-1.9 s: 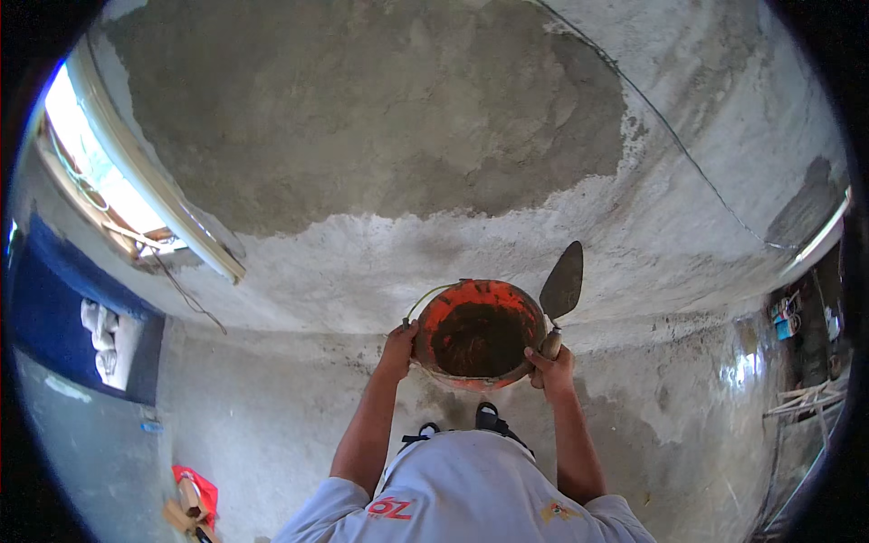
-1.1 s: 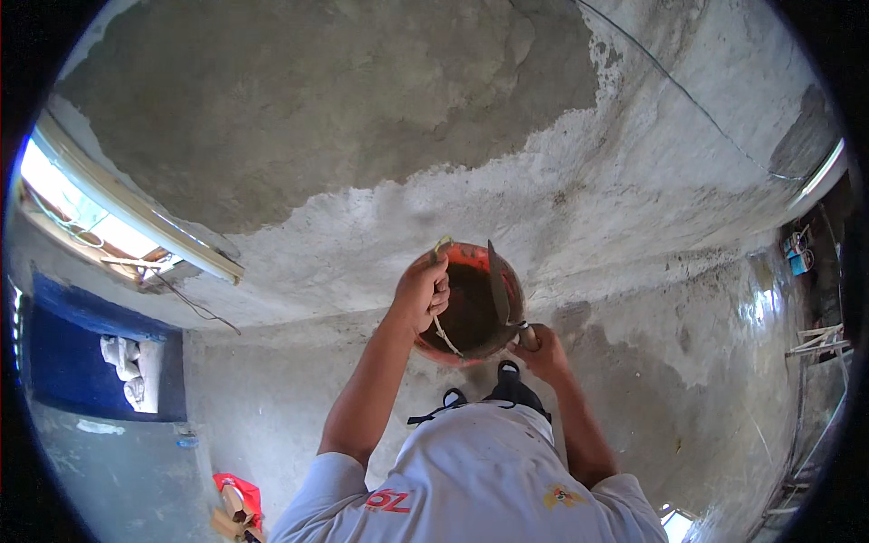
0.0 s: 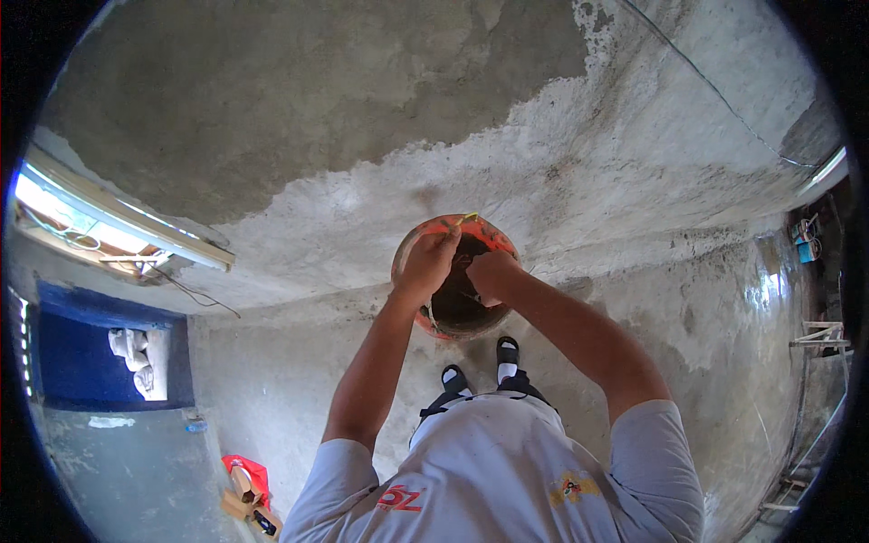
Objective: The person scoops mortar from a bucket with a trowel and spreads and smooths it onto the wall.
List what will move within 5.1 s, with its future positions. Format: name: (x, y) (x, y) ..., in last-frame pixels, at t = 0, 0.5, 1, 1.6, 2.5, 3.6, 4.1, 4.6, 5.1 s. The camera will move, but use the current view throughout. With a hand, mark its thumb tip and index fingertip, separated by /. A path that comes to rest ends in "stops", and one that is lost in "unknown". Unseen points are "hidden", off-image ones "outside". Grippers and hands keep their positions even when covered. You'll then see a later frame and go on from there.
orange mortar bucket: (456, 277) (460, 272) (460, 206) (470, 249) (442, 265) (529, 230) (506, 233) (483, 238) (492, 244)
pointed metal trowel: (468, 288) hidden hidden (461, 241) (559, 238) (575, 145) (573, 132) (580, 122) (568, 133)
left hand: (454, 231)/(458, 223) (478, 224)/(477, 223) (458, 129)/(445, 157) (483, 160)/(464, 196) (405, 182)/(400, 219) (500, 175)/(504, 194) (474, 183)/(480, 209) (457, 194)/(462, 220) (464, 199)/(467, 226)
right hand: (492, 297)/(486, 283) (494, 288)/(498, 282) (486, 213)/(488, 197) (483, 253)/(493, 237) (585, 294)/(560, 294) (597, 195)/(602, 176) (592, 182)/(602, 163) (598, 175)/(605, 155) (582, 179)/(590, 159)

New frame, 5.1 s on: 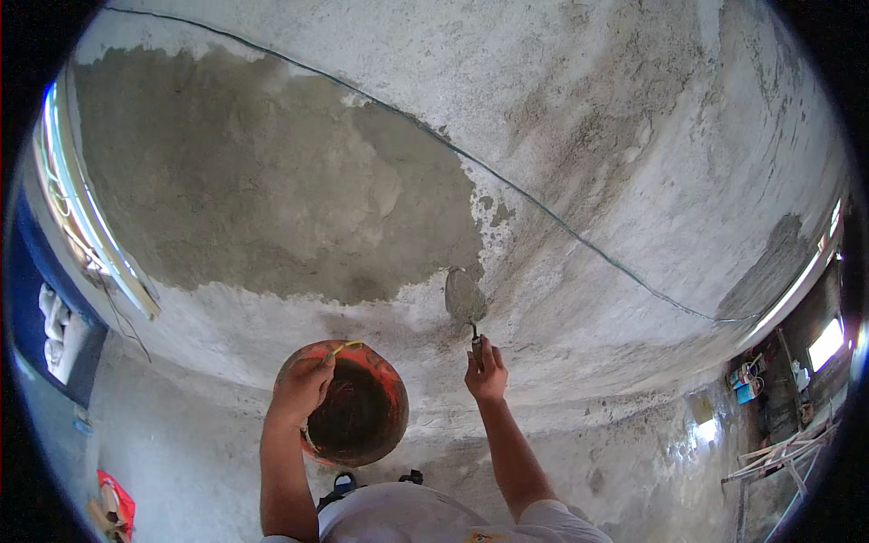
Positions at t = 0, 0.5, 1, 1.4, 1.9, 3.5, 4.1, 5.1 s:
orange mortar bucket: (345, 403) (331, 409) (326, 413) (325, 410) (315, 411) (325, 389) (350, 402) (325, 407)
pointed metal trowel: (468, 308) (468, 301) (474, 298) (434, 384) (346, 411) (393, 395) (453, 332) (446, 326)
left hand: (330, 358)/(326, 381) (322, 368)/(321, 392) (318, 369)/(319, 391) (315, 365)/(318, 385) (319, 367)/(315, 395) (310, 349)/(310, 373) (335, 354)/(338, 366) (315, 371)/(314, 399)
right hand: (471, 354)/(483, 337) (469, 355)/(480, 338) (473, 349)/(486, 332) (445, 428)/(453, 418) (373, 426)/(376, 416) (451, 410)/(438, 420) (470, 376)/(480, 367) (458, 366)/(467, 351)

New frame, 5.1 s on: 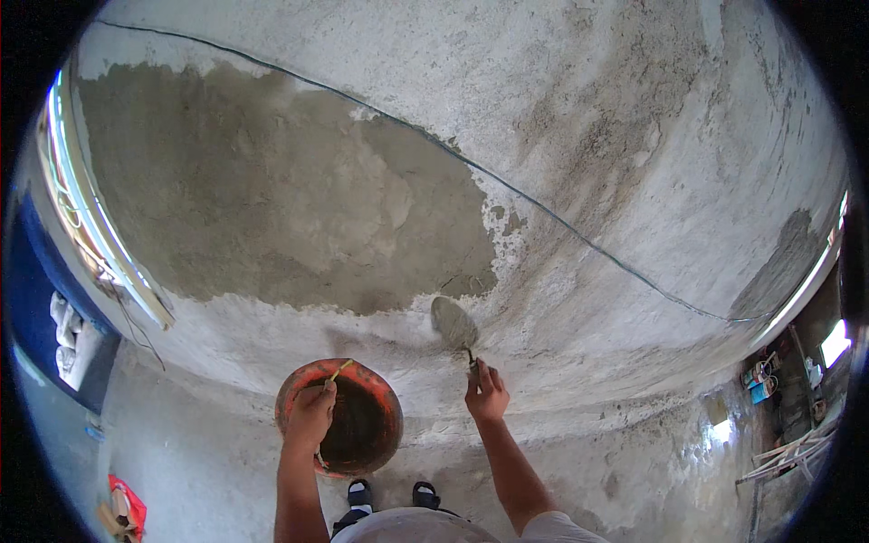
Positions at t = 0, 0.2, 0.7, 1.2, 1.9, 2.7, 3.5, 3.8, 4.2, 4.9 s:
orange mortar bucket: (341, 417) (344, 422) (355, 428) (341, 427) (350, 430) (337, 428) (341, 430) (327, 431) (323, 428) (296, 425)
pointed metal trowel: (460, 335) (472, 334) (473, 313) (473, 315) (467, 305) (445, 328) (454, 309) (451, 333) (436, 339) (400, 357)
left hand: (331, 382)/(330, 409) (331, 385)/(331, 411) (341, 391)/(344, 411) (337, 392)/(335, 417) (340, 395)/(341, 419) (334, 396)/(331, 420) (335, 399)/(334, 424) (326, 397)/(324, 422) (316, 394)/(314, 415) (295, 388)/(290, 408)
right hand: (473, 375)/(482, 359) (478, 379)/(489, 364) (471, 364)/(484, 348) (475, 365)/(487, 349) (475, 351)/(482, 337) (466, 370)/(471, 353) (468, 355)/(475, 339) (462, 374)/(470, 357) (453, 377)/(456, 361) (421, 399)/(428, 381)

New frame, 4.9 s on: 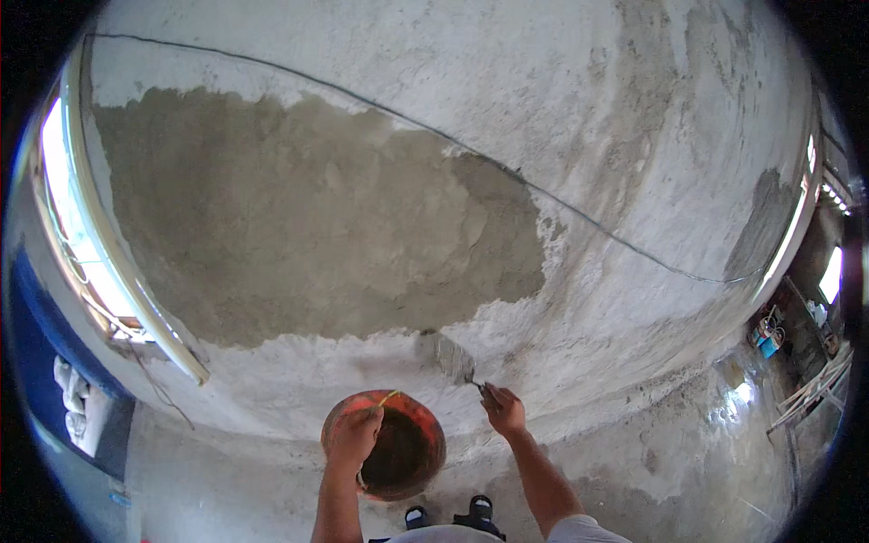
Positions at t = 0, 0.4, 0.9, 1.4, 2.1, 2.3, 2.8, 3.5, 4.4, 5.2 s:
orange mortar bucket: (386, 445) (394, 435) (442, 435) (469, 433) (437, 419) (440, 427) (435, 435) (432, 424) (424, 432) (426, 439)
pointed metal trowel: (460, 367) (444, 451) (444, 450) (462, 451) (529, 374) (512, 353) (504, 336) (501, 345) (498, 330) (475, 384)
left hand: (380, 410)/(376, 431) (398, 403)/(395, 425) (433, 395)/(433, 419) (471, 392)/(470, 414) (408, 378)/(413, 401) (415, 388)/(418, 410) (406, 406)/(411, 427) (408, 394)/(413, 417) stops
right hand: (486, 401)/(491, 383) (489, 480)/(485, 457) (466, 457)/(464, 448) (479, 457)/(484, 458) (557, 403)/(543, 409) (543, 388)/(541, 378) (525, 375)/(530, 357) (522, 377)/(523, 362) (519, 365)/(520, 349) (506, 406)/(500, 393)

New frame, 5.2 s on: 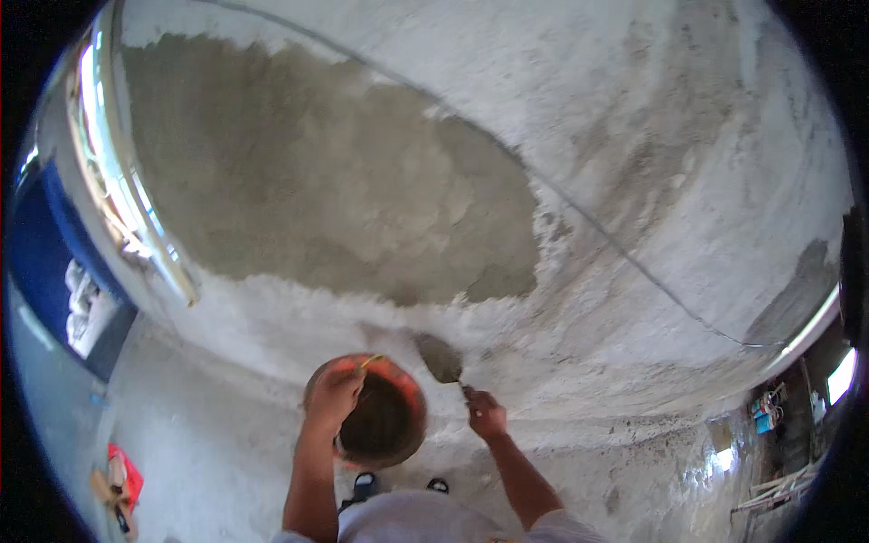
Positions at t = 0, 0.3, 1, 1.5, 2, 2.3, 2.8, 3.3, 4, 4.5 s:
orange mortar bucket: (367, 411) (367, 396) (384, 409) (387, 399) (369, 383) (378, 402) (366, 412) (342, 402) (369, 412) (355, 405)
pointed metal trowel: (447, 369) (431, 404) (419, 410) (409, 414) (513, 366) (476, 347) (469, 340) (459, 332) (476, 368) (461, 352)
left hand: (360, 367)/(358, 388) (369, 356)/(368, 379) (391, 360)/(386, 383) (390, 361)/(384, 383) (356, 341)/(355, 362) (350, 356)/(355, 367) (333, 376)/(336, 397) (328, 368)/(327, 392) (343, 375)/(344, 394) (340, 374)/(340, 395)
right hand: (472, 401)/(469, 386) (474, 441)/(474, 416) (417, 422)/(420, 414) (453, 417)/(453, 427) (521, 414)/(506, 409) (494, 387)/(501, 373) (485, 376)/(488, 362) (483, 368)/(486, 353) (486, 401)/(493, 387) (485, 385)/(485, 368)

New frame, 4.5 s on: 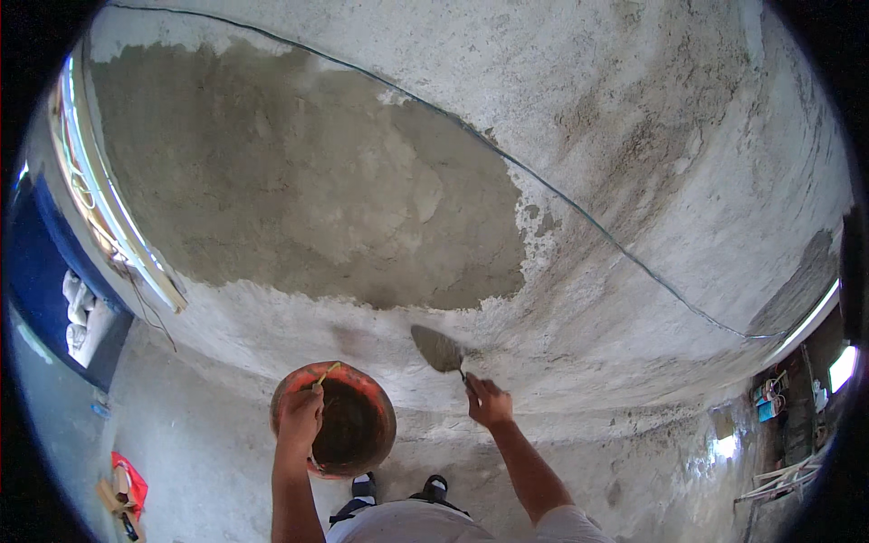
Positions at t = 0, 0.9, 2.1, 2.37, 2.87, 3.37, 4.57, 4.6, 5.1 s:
orange mortar bucket: (334, 419) (353, 426) (334, 429) (333, 431) (332, 434) (336, 431) (433, 426) (432, 425) (443, 425)
pointed metal trowel: (447, 357) (497, 329) (466, 304) (449, 356) (511, 285) (462, 369) (420, 438) (420, 438) hidden
left hand: (318, 388)/(319, 410) (330, 389)/(329, 411) (322, 392)/(323, 417) (316, 395)/(319, 419) (318, 395)/(321, 421) (323, 396)/(325, 421) (437, 393)/(436, 408) (433, 391)/(433, 402) (438, 385)/(440, 402)
right hand: (474, 391)/(472, 373) (500, 379)/(508, 364) (477, 354)/(482, 337) (467, 393)/(469, 376) (534, 333)/(534, 315) (484, 402)/(482, 386) (442, 445)/(440, 436) (442, 444)/(441, 435) (450, 429)/(445, 420)

